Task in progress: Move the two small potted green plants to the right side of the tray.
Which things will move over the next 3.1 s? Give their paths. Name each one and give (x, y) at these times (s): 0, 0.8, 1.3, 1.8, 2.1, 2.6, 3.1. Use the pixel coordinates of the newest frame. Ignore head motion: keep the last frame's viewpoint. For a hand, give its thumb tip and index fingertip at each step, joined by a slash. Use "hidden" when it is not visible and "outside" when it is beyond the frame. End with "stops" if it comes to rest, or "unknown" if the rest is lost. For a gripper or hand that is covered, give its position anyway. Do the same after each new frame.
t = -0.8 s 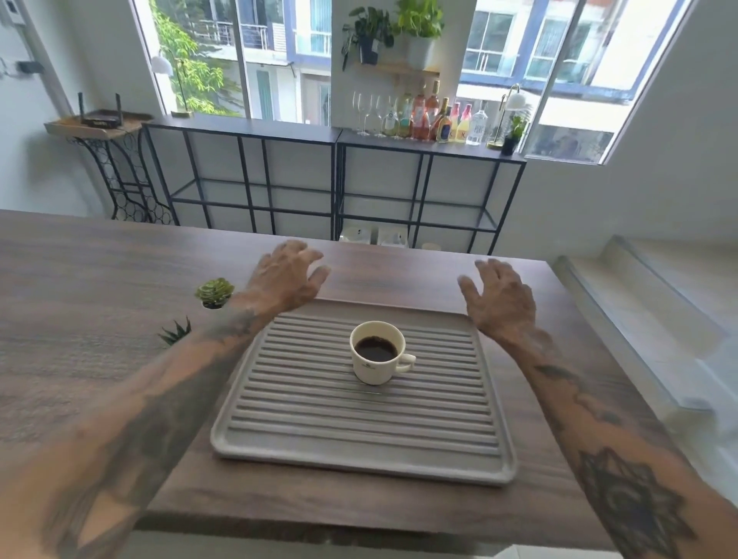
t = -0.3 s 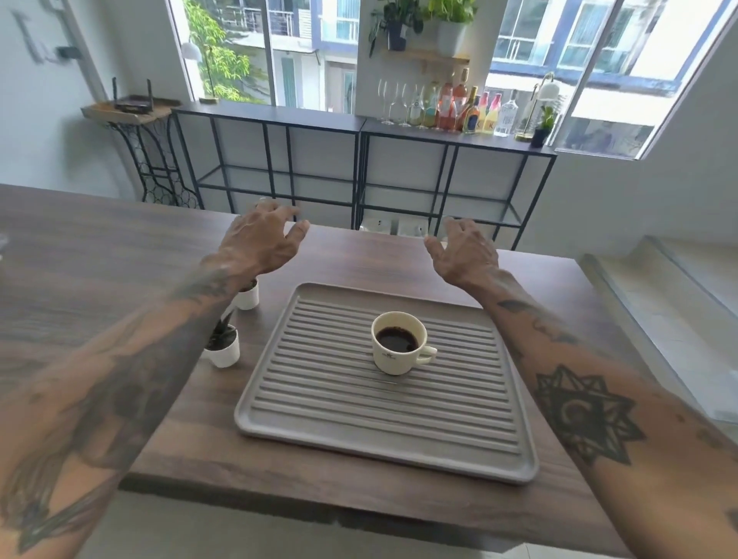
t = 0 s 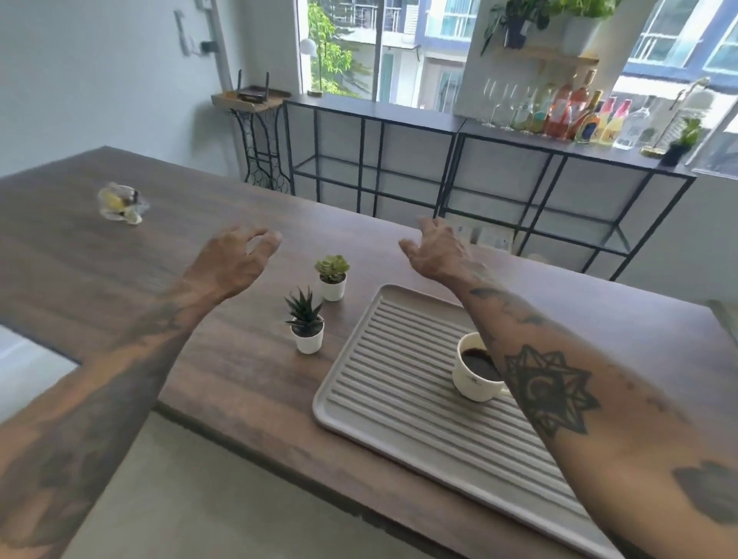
spiky dark green succulent in white pot: (306, 325) (300, 310) (318, 223) (487, 201) (688, 247) outside (709, 395)
round light green succulent in white pot: (332, 278) (323, 268) (387, 209) (571, 214) outside outside outside
left hand: (277, 235)/(268, 231) (327, 342)/(303, 312) (337, 257)/(322, 238) (485, 235)/(471, 207) (679, 287)/(677, 264) outside (694, 432)/(702, 406)
right hand: (403, 239)/(422, 222) (322, 286)/(329, 257) (377, 233)/(393, 206) (530, 238)/(555, 201) outside outside (700, 475)/(737, 449)

